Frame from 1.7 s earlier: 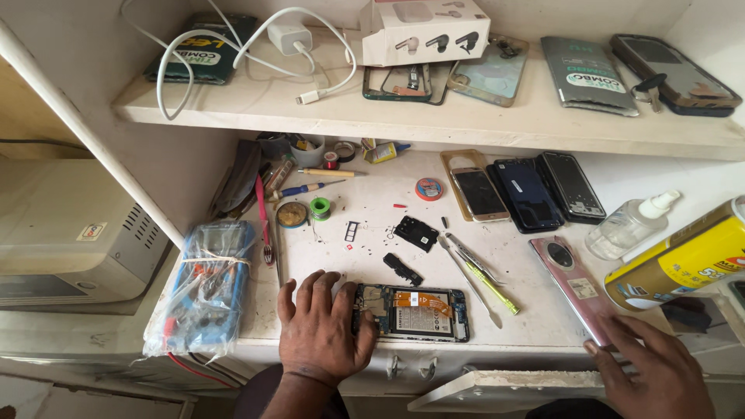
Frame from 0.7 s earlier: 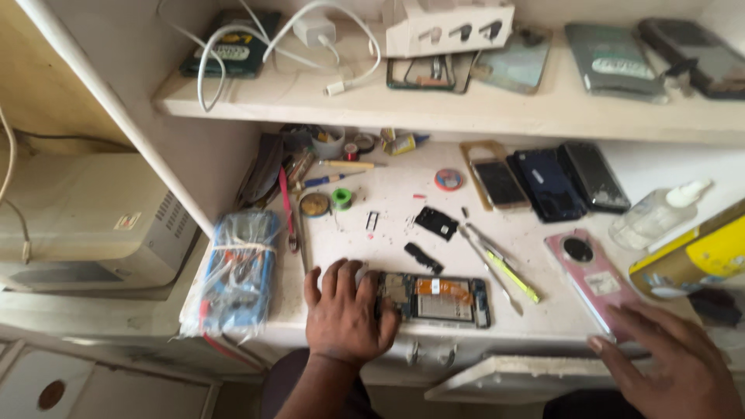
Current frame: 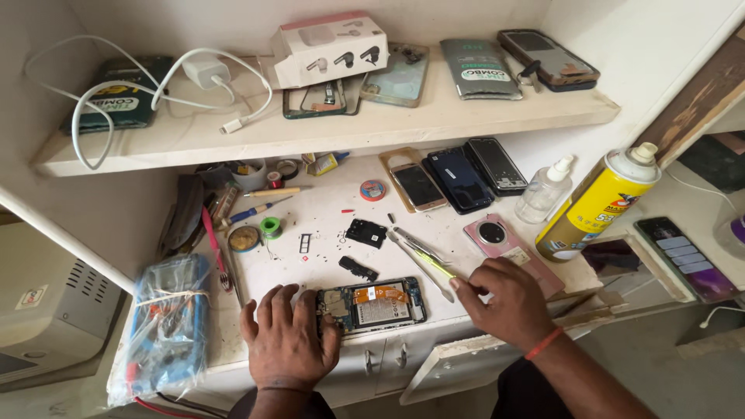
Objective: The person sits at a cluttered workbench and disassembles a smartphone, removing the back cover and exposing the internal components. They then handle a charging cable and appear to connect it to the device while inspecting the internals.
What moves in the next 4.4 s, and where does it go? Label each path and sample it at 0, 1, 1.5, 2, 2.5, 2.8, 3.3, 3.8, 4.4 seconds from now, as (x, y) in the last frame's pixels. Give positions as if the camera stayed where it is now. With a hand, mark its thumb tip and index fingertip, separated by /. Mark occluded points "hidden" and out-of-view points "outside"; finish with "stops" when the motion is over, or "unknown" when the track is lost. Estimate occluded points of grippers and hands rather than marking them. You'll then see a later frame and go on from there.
white charger with cable: (157, 95) (157, 95) (157, 95) (157, 95) (157, 95) (157, 95) (143, 76) (144, 93) (141, 106)
left hand: (327, 319)/(307, 290) (329, 319)/(309, 286) (327, 319)/(309, 287) (326, 319)/(309, 285) (326, 320)/(308, 286) (320, 287)/(292, 249) (248, 101)/(224, 106) (235, 114)/(214, 109) (179, 139)/(186, 163)

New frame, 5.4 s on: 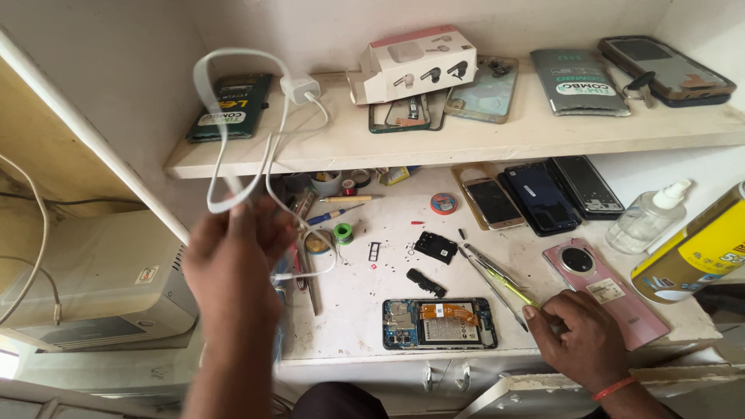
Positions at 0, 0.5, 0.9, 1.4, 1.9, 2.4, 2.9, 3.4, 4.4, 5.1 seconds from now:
white charger with cable: (271, 145) (260, 107) (262, 135) (262, 135) (256, 138) (198, 119) (186, 103) (199, 106) (252, 135) (252, 135)
small paper blade wrapper: (235, 189) (222, 105) (269, 270) (474, 349) (508, 282) (502, 285) (505, 287) (503, 284) (466, 298) (471, 283)
left hand: (239, 210)/(254, 209) (202, 127)/(211, 133) (243, 289)/(258, 289) (424, 359)/(407, 335) (271, 221)/(310, 211) (99, 173)/(163, 149) (253, 52)/(257, 74) (265, 79)/(266, 93) (464, 302)/(460, 288) (455, 273)/(458, 269)
right hand: (530, 310)/(548, 323) (549, 312)/(553, 329) (505, 362)/(502, 356) (497, 349)/(486, 336) (517, 286)/(514, 275) (511, 291)/(507, 276) (513, 291)/(509, 278) (513, 290)/(511, 275) (477, 307)/(475, 293) (483, 294)/(481, 282)

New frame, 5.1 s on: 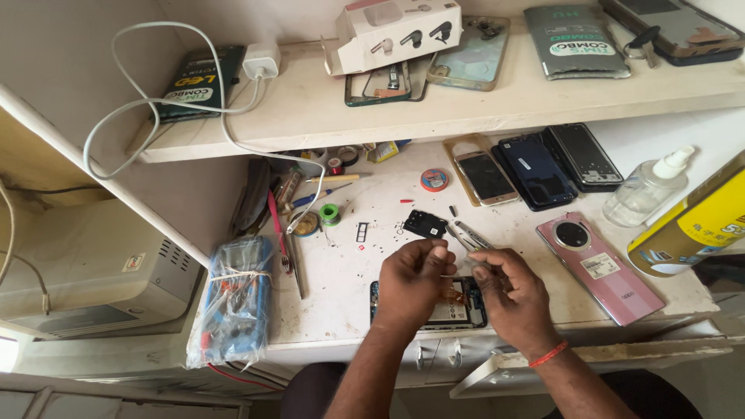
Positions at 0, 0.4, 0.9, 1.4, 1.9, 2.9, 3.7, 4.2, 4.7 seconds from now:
small paper blade wrapper: (462, 261) (462, 269) (466, 259) (469, 267) (472, 267) (474, 263) (480, 262) (447, 285) (440, 288)
left hand: (445, 251)/(449, 246) (410, 252)/(428, 239) (447, 260)/(455, 265) (451, 263)/(455, 271) (458, 264)/(459, 272) (462, 257)/(458, 270) (416, 244)/(431, 254) (392, 258)/(412, 258) (383, 256)/(402, 258)
right hand: (475, 271)/(472, 259) (474, 272)/(462, 257) (481, 263)/(471, 250) (483, 268)/(473, 257) (487, 272)/(475, 261) (488, 270)/(473, 259) (494, 272)/(479, 260) (466, 293)/(459, 280) (462, 304)/(457, 291)

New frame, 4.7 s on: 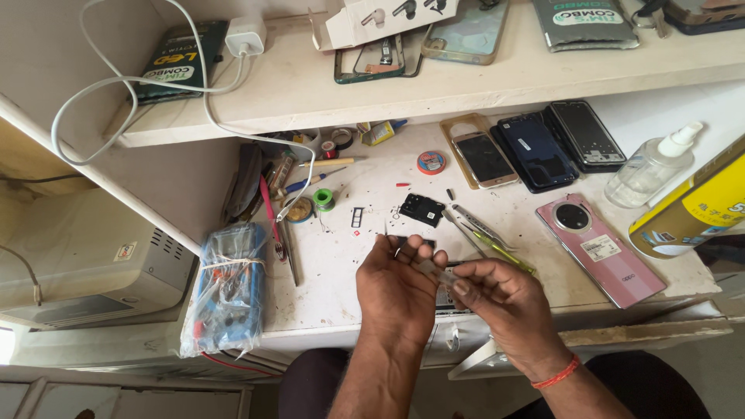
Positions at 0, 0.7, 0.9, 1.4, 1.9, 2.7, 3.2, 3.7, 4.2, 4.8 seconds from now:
small paper blade wrapper: (436, 272) (437, 279) (434, 282) (436, 283) (513, 245) (497, 226) (482, 258) (514, 242) (526, 233) (526, 233)
thin razor blade piece: (387, 229) (389, 230) (386, 232) (386, 236) (372, 225) (411, 243) (422, 247) (418, 245) (465, 284) (485, 289)
left hand: (379, 240)/(398, 242) (389, 245)/(399, 244) (388, 246)/(397, 245) (385, 249)/(396, 249) (359, 237)/(374, 249) (396, 250)/(409, 258) (408, 255)/(422, 262) (405, 251)/(417, 258) (444, 282)/(457, 295) (454, 309)/(433, 295)
right hand: (459, 289)/(454, 275) (453, 291)/(451, 275) (450, 298)/(450, 280) (454, 296)/(453, 279) (513, 244)/(515, 228) (498, 227)/(500, 217) (486, 266)/(480, 246) (512, 248)/(514, 233) (467, 300)/(460, 290) (490, 296)/(492, 294)

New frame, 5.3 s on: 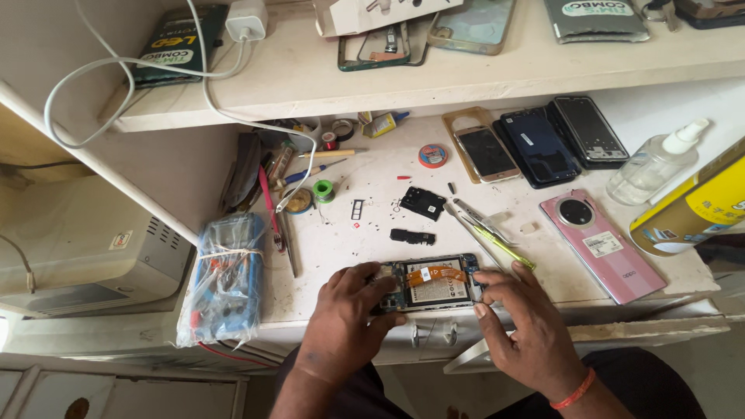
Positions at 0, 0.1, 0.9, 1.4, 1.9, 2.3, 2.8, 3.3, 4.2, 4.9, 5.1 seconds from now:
opened black smartphone: (426, 284) (423, 285) (425, 264) (396, 253) (407, 269) (405, 268) (401, 271) stops
thin razor blade piece: (481, 273) (480, 271) (474, 255) (456, 268) (435, 217) (432, 215) (432, 214) (433, 215) (440, 234) (431, 218) (431, 218)
left hand: (402, 320)/(394, 280) (400, 320)/(394, 285) (387, 239)/(360, 224) (372, 228)/(376, 214) (400, 235)/(410, 227) (401, 236)/(414, 229) stops
right hand: (481, 307)/(487, 302) (481, 306)/(486, 300) (473, 262)/(479, 259) (458, 278)/(459, 274) (445, 226)/(444, 218) (439, 221)/(440, 218) (439, 221)/(440, 218) (440, 220)/(442, 220) (450, 236)/(449, 231) (439, 225)/(439, 215) (439, 226)/(440, 216)

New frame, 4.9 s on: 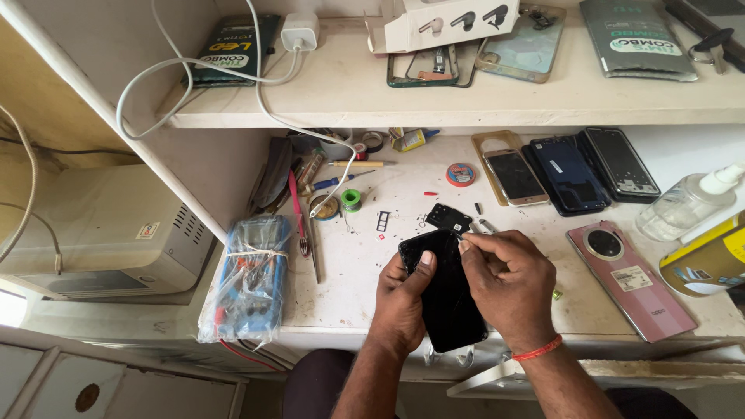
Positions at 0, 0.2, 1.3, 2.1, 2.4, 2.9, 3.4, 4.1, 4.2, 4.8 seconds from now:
thin razor blade piece: (459, 237) (459, 237) (461, 236) (461, 238) (460, 240) (462, 255) (468, 280) (473, 293) (472, 293) (475, 300)
right hand: (466, 245)/(467, 235) (466, 246)/(468, 236) (473, 247)/(472, 240) (469, 247)/(468, 240) (469, 248)/(468, 242) (470, 263)/(470, 259) (475, 289)/(474, 280) (479, 301)/(477, 292) (480, 303)/(478, 293) (482, 310)/(478, 304)

